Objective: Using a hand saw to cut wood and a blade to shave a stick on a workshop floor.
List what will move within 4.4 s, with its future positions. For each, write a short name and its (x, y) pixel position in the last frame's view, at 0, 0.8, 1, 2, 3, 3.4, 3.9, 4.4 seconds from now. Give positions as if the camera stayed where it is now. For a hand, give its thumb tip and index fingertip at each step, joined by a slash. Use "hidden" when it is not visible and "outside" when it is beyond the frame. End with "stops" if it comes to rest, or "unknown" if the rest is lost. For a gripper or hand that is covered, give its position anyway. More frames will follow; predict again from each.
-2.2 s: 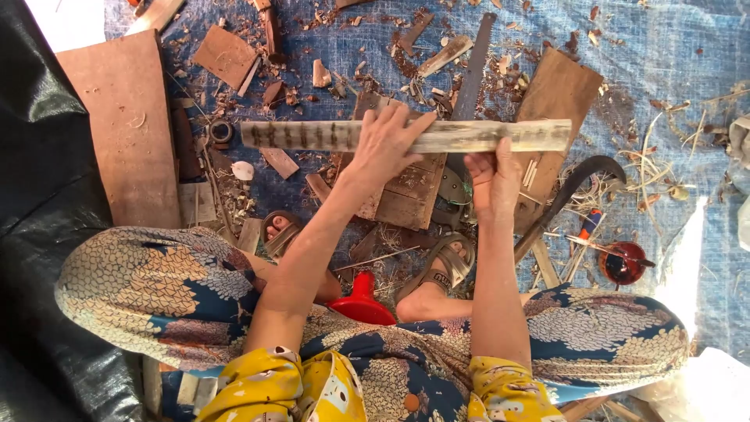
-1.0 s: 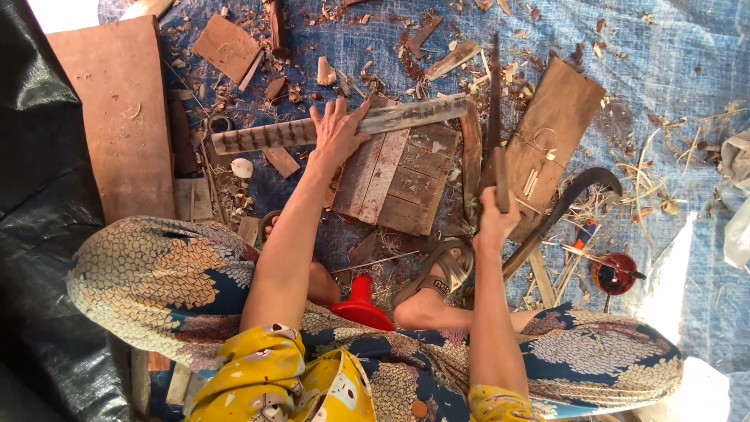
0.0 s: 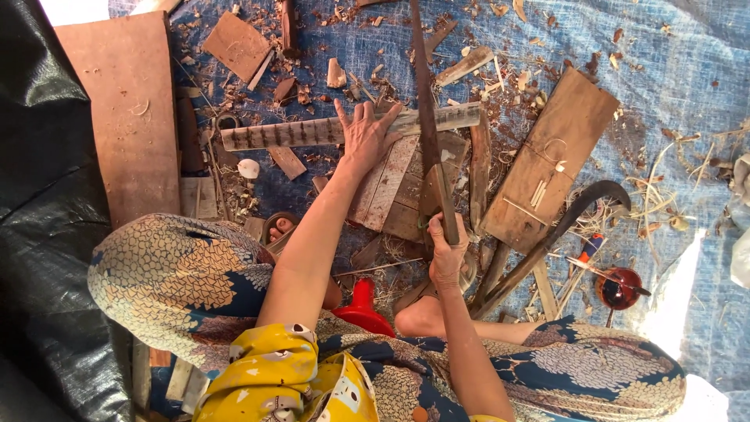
hand saw: (428, 127) (423, 124) (421, 123) (416, 122) (416, 130) (414, 124) (414, 134) (414, 127)
left hand: (399, 135)/(398, 105) (406, 120)/(394, 109) (407, 122)/(392, 108) (408, 122)/(393, 109) (372, 108)/(361, 122) stops
right hand: (433, 216)/(432, 219) (437, 218)/(423, 214) (431, 214)/(421, 221) (434, 211)/(419, 224) (434, 220)/(418, 235) (435, 214)/(422, 231) (431, 225)/(416, 241) (430, 213)/(415, 229)

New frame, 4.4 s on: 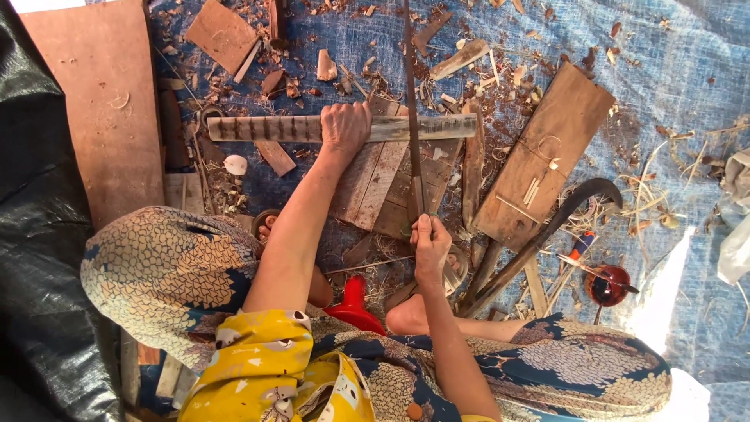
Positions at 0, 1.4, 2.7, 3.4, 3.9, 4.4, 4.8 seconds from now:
hand saw: (414, 127) (413, 135) (415, 116) (412, 153) (414, 124) (414, 111) (413, 120)
left hand: (366, 105)/(358, 116) (401, 110)/(388, 108) stops
right hand: (427, 214)/(412, 230) (424, 223)/(409, 246) (425, 204)/(410, 223) (422, 239)/(408, 265) (426, 213)/(413, 238) (426, 199)/(413, 222) (424, 209)/(410, 231)

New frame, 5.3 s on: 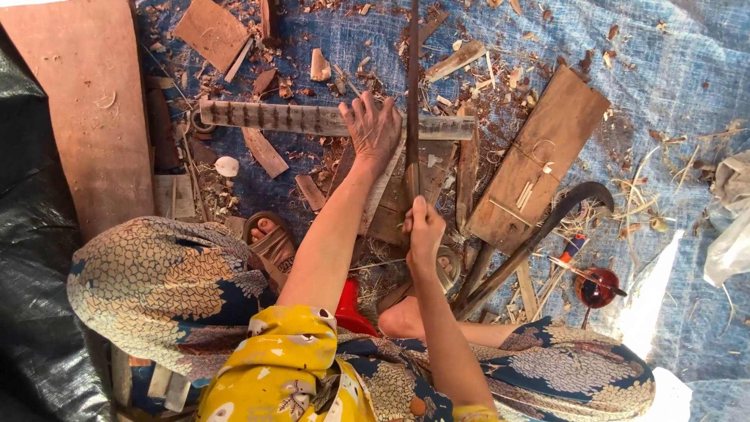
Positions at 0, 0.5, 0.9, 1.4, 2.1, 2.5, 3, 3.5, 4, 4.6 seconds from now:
long wooden strip with dark stripes: (337, 121) (337, 121) (338, 122) (339, 115) (357, 116) (357, 116) (357, 116) (355, 125) (353, 121) (346, 123)
hand saw: (412, 110) (410, 111) (411, 122) (416, 156) (429, 162) (433, 168) (428, 173) (424, 168) (425, 159) (418, 158)
left hand: (393, 104)/(385, 109) (393, 106)/(387, 109) (391, 106)/(385, 111) (396, 109)/(389, 87) (341, 143)/(324, 137) (321, 122)/(319, 123) (318, 135)/(317, 134) (351, 142)/(350, 133) (393, 119)/(374, 101) (402, 107)/(393, 113)
right hand: (421, 199)/(408, 221) (422, 199)/(410, 222) (422, 212)/(409, 236) (426, 248)/(415, 264) (442, 243)/(428, 263) (441, 249)/(427, 266) (439, 251)/(425, 269) (434, 248)/(420, 265) (429, 247)/(418, 256) (428, 246)/(409, 261)

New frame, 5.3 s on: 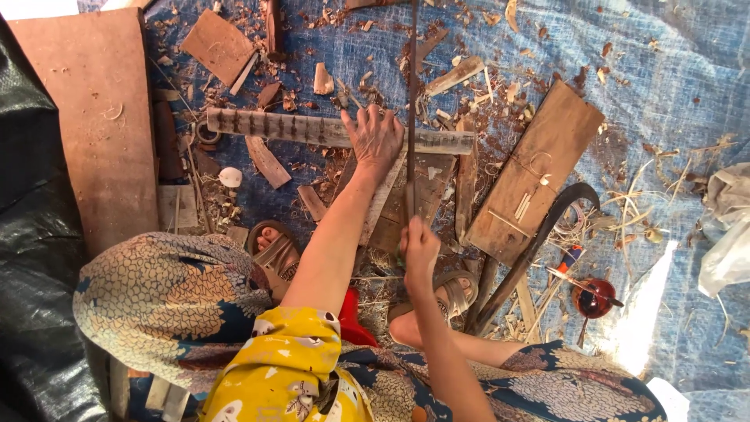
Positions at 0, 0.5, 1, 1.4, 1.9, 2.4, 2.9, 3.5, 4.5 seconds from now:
hand saw: (411, 131) (410, 155) (410, 175) (411, 163) (412, 169) (412, 180) (413, 173) (413, 123) (415, 180)
right hand: (418, 217)/(403, 245) (422, 240)/(403, 269) (420, 264)/(403, 286) (421, 248)/(405, 274) (423, 259)/(407, 282) (423, 270)/(406, 295) (427, 262)/(411, 287) (428, 206)/(413, 228) (424, 276)/(414, 293)

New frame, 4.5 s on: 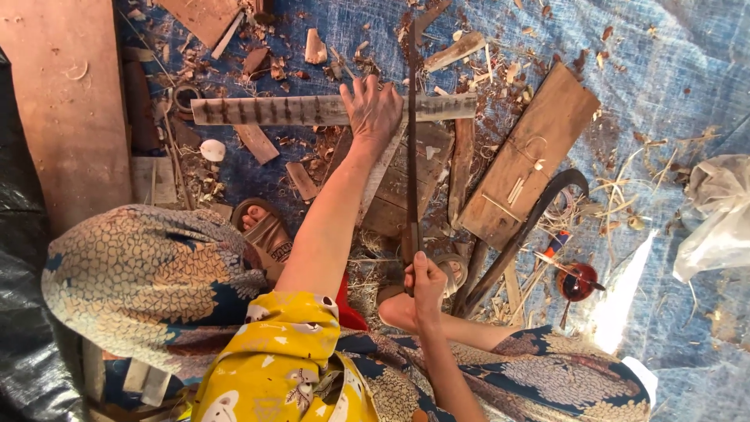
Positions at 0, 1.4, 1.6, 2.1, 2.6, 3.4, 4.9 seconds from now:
hand saw: (412, 158) (408, 151) (410, 159) (408, 167) (412, 174) (428, 179) (409, 158)

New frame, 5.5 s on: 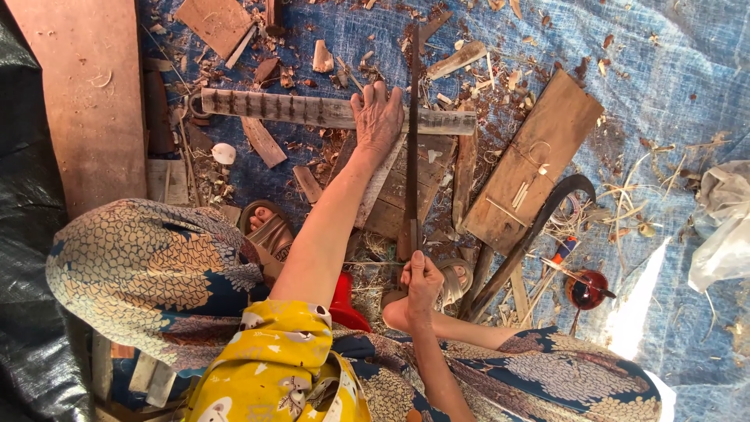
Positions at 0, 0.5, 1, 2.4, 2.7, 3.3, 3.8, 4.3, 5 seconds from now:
hand saw: (412, 162) (414, 162) (413, 160) (415, 147) (414, 172) (415, 147) (413, 170) (418, 168) (421, 176)
left hand: (400, 102)/(394, 99) (399, 101)/(394, 89) (398, 101)/(385, 102) (396, 103)/(385, 106) (396, 101)/(386, 103) (395, 104)/(385, 106) (395, 98)/(384, 102) (399, 117)/(399, 88) (379, 162)/(377, 126)
right hand: (420, 252)/(405, 272) (423, 252)/(406, 272) (419, 252)/(404, 273) (425, 235)/(411, 264) (420, 264)/(407, 288) (428, 235)/(415, 269) (420, 259)/(407, 280) (425, 260)/(413, 277) (430, 255)/(416, 275)

